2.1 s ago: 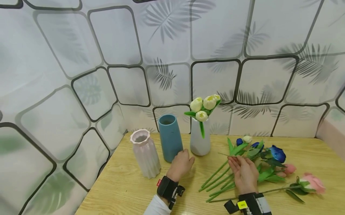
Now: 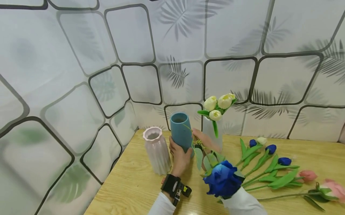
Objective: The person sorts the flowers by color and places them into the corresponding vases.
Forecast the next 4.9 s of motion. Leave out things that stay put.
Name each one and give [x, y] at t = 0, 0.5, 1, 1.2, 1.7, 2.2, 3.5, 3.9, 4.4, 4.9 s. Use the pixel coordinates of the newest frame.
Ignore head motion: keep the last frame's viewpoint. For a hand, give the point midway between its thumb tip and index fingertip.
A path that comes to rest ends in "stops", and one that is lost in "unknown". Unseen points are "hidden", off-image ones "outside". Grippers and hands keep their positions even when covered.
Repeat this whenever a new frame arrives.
blue rose: hidden hidden [171, 106] [166, 113] stops
blue tulip: [261, 161] [261, 161] [261, 161] [261, 161] [261, 161] [261, 161] [261, 161] [265, 160] [265, 161] [270, 161]

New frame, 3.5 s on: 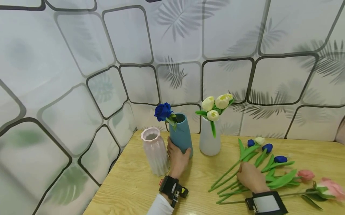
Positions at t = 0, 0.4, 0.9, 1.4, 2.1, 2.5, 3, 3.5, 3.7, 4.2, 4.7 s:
blue tulip: [260, 158] [260, 158] [261, 159] [265, 159] [252, 156] [254, 156] [255, 143] [254, 142] [253, 144] [246, 162] [236, 183]
right hand: [240, 175] [242, 174] [243, 172] [243, 165] [234, 155] [231, 153] [229, 147] [220, 149] [216, 150] [211, 152] [208, 152]

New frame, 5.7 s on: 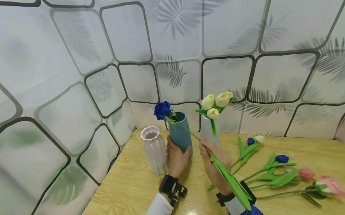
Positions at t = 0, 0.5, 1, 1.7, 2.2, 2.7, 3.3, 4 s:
blue tulip: [230, 178] [229, 167] [192, 140] [179, 105] [183, 111] stops
right hand: [200, 144] [195, 131] [182, 122] [181, 115] [188, 122] [187, 132] [209, 154] [225, 166]

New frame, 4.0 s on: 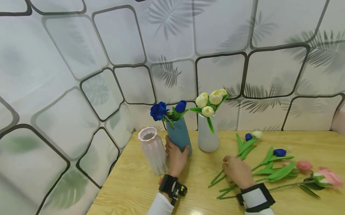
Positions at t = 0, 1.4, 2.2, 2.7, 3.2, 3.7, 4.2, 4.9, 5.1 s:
white tulip: [246, 146] [250, 149] [251, 148] [243, 143] [264, 143] [279, 147] [261, 152] [255, 145] [253, 137]
left hand: [176, 140] [175, 141] [196, 142] [201, 138] [203, 135] stops
right hand: [223, 163] [232, 150] [239, 148] [236, 144] [237, 143] [234, 136] [223, 126] [220, 121] [218, 119]

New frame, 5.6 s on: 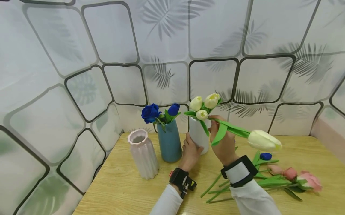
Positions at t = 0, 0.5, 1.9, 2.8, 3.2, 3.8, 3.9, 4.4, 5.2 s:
white tulip: [240, 133] [218, 115] [214, 111] stops
blue tulip: [234, 143] [234, 143] [234, 143] [232, 151] [232, 151] [234, 150] [232, 150] [234, 150] [237, 151]
left hand: [194, 139] [194, 139] [195, 139] [192, 144] [190, 148] [184, 150] [182, 146] [171, 143] [167, 142]
right hand: [210, 119] [206, 120] [222, 153] [224, 172] [224, 169] [217, 159] [216, 158] stops

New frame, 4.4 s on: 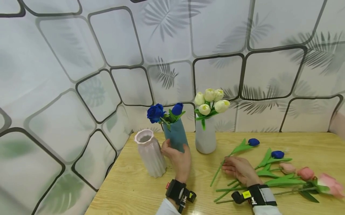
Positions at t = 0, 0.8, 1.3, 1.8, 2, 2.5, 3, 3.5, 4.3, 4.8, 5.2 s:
blue tulip: [240, 149] [244, 149] [251, 148] [249, 168] [242, 172] [226, 165] [205, 142] [181, 119] [170, 116] stops
right hand: [223, 158] [221, 156] [217, 150] [212, 146] [207, 146] [189, 136] [180, 122] [177, 128] [174, 130] [182, 146] [207, 159]

